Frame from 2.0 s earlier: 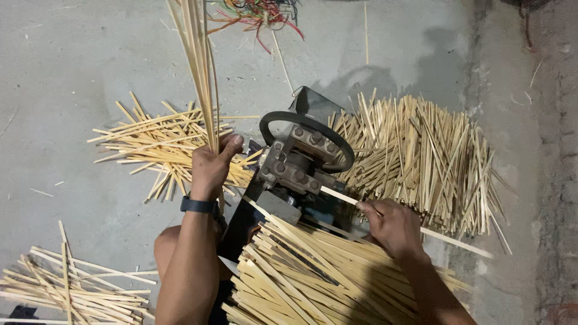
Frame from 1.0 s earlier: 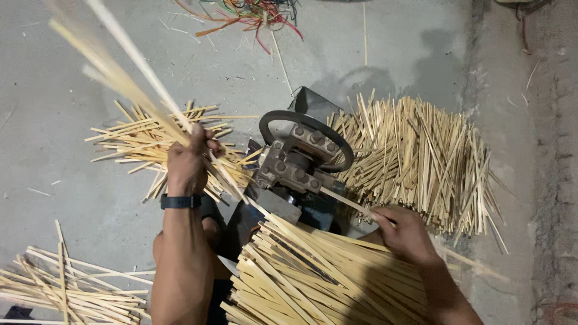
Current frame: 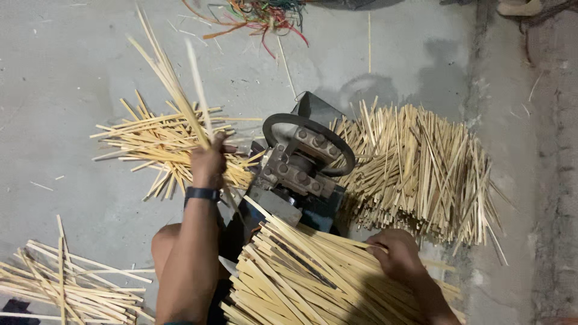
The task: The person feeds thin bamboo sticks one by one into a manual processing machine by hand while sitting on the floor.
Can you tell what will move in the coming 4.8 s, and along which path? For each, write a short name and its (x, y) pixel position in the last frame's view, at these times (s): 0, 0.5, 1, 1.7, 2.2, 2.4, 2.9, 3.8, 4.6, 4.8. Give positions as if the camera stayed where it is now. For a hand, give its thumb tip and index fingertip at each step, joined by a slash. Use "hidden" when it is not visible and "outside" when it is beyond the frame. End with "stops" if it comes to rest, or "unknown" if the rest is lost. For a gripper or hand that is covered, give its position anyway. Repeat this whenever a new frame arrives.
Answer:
bundle of thin bamboo strips: (187, 108) (186, 105) (188, 108) (405, 156) (194, 103) (212, 100) (131, 106) (199, 98) (378, 217) (301, 119)
thin bamboo stick: (379, 247) (401, 228) (256, 150) (397, 214) (347, 204) (272, 163) hidden hidden hidden hidden
thin bamboo stick: hidden hidden hidden hidden hidden hidden (381, 245) (297, 176) (391, 216) (414, 225)
left hand: (221, 136)/(225, 143) (226, 134)/(226, 141) (243, 138)/(248, 144) (293, 178)/(310, 161) (240, 140)/(237, 146) (251, 141)/(252, 147) (184, 119)/(199, 124) (249, 141)/(248, 147) (319, 191)/(324, 193) (261, 134)/(262, 122)
right hand: (367, 247)/(368, 244) (396, 230)/(393, 224) (365, 215)/(364, 207) (388, 209)/(380, 207) (358, 211)/(357, 209) (361, 218)/(362, 220) (376, 249)/(376, 247) (357, 213)/(357, 208) (369, 208)/(374, 193) (402, 219)/(399, 217)

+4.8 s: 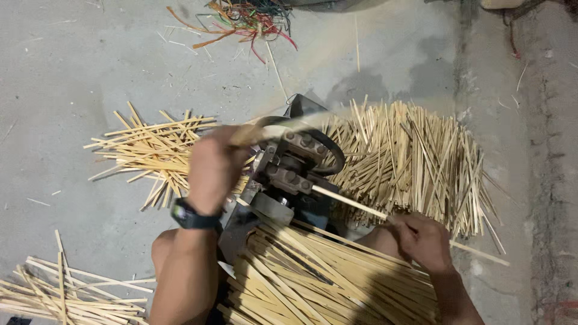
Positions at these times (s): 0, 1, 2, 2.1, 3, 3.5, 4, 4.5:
bundle of thin bamboo strips: (289, 125) (119, 109) (185, 106) (182, 99) (172, 117) (187, 110) (149, 121) (158, 118)
thin bamboo stick: hidden (383, 243) (175, 100) (209, 97) hidden hidden hidden hidden
thin bamboo stick: hidden hidden hidden hidden (400, 228) (185, 104) hidden hidden
left hand: (250, 141)/(250, 129) (181, 131)/(193, 135) (228, 132)/(229, 129) (220, 120)/(218, 110) (221, 141)/(221, 150) (235, 139)/(241, 147) (189, 130)/(204, 133) (183, 129)/(194, 155)
right hand: (395, 219)/(393, 218) (375, 242)/(371, 241) (353, 222)/(354, 211) (354, 224)/(355, 205) (359, 213)/(362, 214) (357, 240)/(355, 235) (354, 251)/(353, 249) (385, 250)/(382, 249)

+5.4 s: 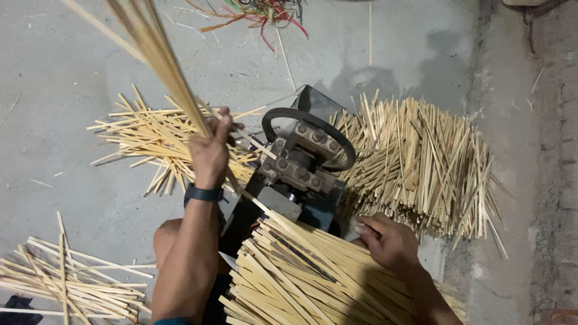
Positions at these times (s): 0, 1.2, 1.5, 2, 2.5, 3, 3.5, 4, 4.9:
bundle of thin bamboo strips: (181, 90) (212, 97) (195, 93) (158, 89) (189, 91) (131, 101) (191, 94) (191, 99) (152, 94)
thin bamboo stick: (185, 90) (294, 170) (188, 80) hidden hidden hidden hidden hidden hidden
thin bamboo stick: hidden hidden hidden (408, 227) (193, 98) (154, 76) hidden hidden hidden
thin bamboo stick: hidden hidden hidden hidden hidden hidden (399, 222) (302, 176) (394, 224)
left hand: (229, 117)/(231, 113) (249, 137)/(249, 146) (233, 120)/(241, 126) (205, 115)/(208, 132) (235, 121)/(242, 125) (178, 111)/(193, 121) (227, 120)/(230, 143) (239, 128)/(243, 140) (186, 111)/(208, 129)
right hand: (358, 230)/(357, 221) (364, 209)/(361, 210) (353, 246)/(352, 248) (383, 215)/(382, 214) (348, 238)/(347, 238) (367, 237)/(364, 238) (392, 221)/(393, 218) (360, 209)/(359, 205) (362, 210)/(358, 209)

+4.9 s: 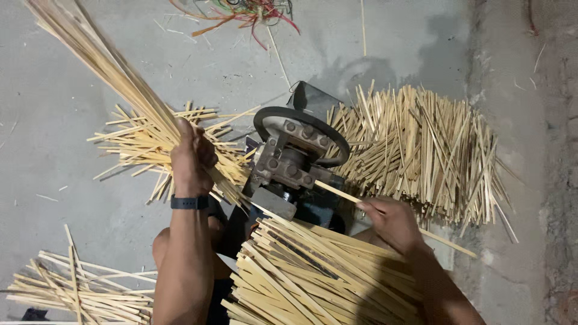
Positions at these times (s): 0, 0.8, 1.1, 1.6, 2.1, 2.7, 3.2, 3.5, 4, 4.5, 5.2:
bundle of thin bamboo strips: (144, 104) (280, 107) (390, 159) (169, 98) (173, 85) (395, 212) (178, 100) (173, 99) (155, 122) (153, 117) (137, 68)
thin bamboo stick: (396, 218) (391, 211) (389, 207) (351, 196) (198, 89) (287, 155) (330, 188) hidden hidden hidden hidden
thin bamboo stick: hidden hidden hidden hidden hidden hidden hidden hidden (378, 231) (386, 211) (156, 66)
left hand: (179, 118)/(202, 134) (268, 129)/(270, 125) (294, 167)/(306, 157) (226, 132)/(226, 143) (226, 112)/(228, 107) (305, 190)/(317, 191) (217, 136)/(216, 145) (212, 134)/(215, 149) (203, 146)/(203, 159) (205, 147)/(209, 156) (198, 112)/(198, 113)
right hand: (362, 207)/(359, 206) (346, 203)/(357, 178) (378, 206)/(373, 203) (357, 197)/(354, 197) (353, 217)/(353, 206) (378, 229)/(377, 229) (355, 199)/(351, 200) (343, 238)/(340, 234) (360, 226)/(357, 224) (375, 211)/(370, 203) (337, 210)/(338, 197)

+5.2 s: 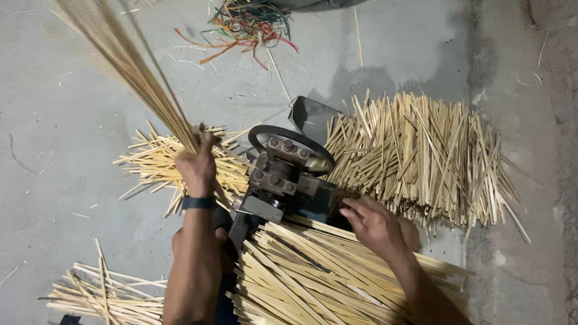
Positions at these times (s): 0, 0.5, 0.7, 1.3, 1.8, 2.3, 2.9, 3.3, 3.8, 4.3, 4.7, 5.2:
bundle of thin bamboo strips: (158, 101) (376, 196) (373, 215) (200, 128) (201, 132) (203, 136) (390, 177) (201, 110) (206, 138) (177, 132) (188, 130) (129, 96)
thin bamboo stick: (173, 97) (270, 150) (305, 170) (401, 222) (402, 217) (302, 188) (402, 152) (431, 225) (281, 180) hidden hidden hidden
thin bamboo stick: hidden hidden hidden hidden hidden hidden hidden hidden hidden (381, 233) (364, 211) (154, 104)
left hand: (211, 133)/(211, 133) (306, 196)/(304, 199) (310, 211)/(303, 208) (220, 161)/(221, 168) (233, 159)/(231, 164) (235, 152)/(239, 162) (324, 201)/(329, 201) (225, 150)/(232, 156) (234, 153)/(235, 158) (201, 148)/(211, 163) (229, 156)/(227, 165) (184, 114)/(189, 117)
right hand: (346, 216)/(347, 204) (345, 211)/(354, 196) (346, 215)/(344, 209) (388, 222)/(387, 221) (387, 216)/(386, 216) (348, 212)/(348, 208) (362, 179)/(353, 173) (383, 214)/(385, 219) (330, 200)/(336, 209) (368, 228)/(364, 227) (332, 201)/(334, 198) (333, 207)/(334, 205)

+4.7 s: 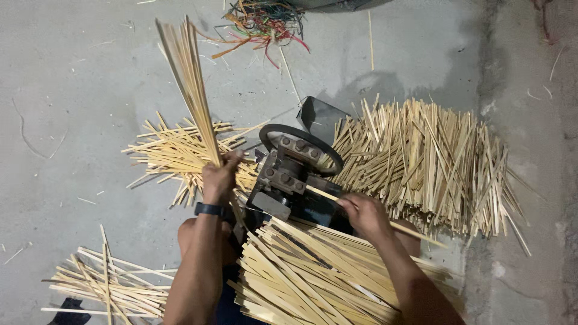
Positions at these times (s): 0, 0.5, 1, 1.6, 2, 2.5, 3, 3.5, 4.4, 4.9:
bundle of thin bamboo strips: (202, 125) (149, 88) (399, 175) (209, 131) (197, 107) (163, 102) (343, 148) (230, 160) (158, 167) (213, 137)
thin bamboo stick: (372, 214) (172, 97) (390, 176) (376, 217) (184, 94) (204, 104) (361, 193) (309, 206) (389, 224) (292, 177)
left hand: (241, 152)/(238, 161) (201, 108)/(204, 111) (322, 203)/(331, 200) (239, 151)/(242, 160) (232, 130)/(236, 139) (197, 113)/(212, 124) (296, 216)/(292, 228) (227, 230)/(222, 250) (185, 173)/(197, 174) (246, 152)/(249, 157)
right hand: (341, 202)/(342, 200) (341, 208)/(342, 206) (392, 172)/(382, 170) (340, 198)/(346, 210) (341, 211)/(350, 222) (357, 235)/(356, 234) (330, 201)/(331, 188) (386, 189)/(387, 188) (381, 225)/(378, 220) (348, 207)/(348, 200)

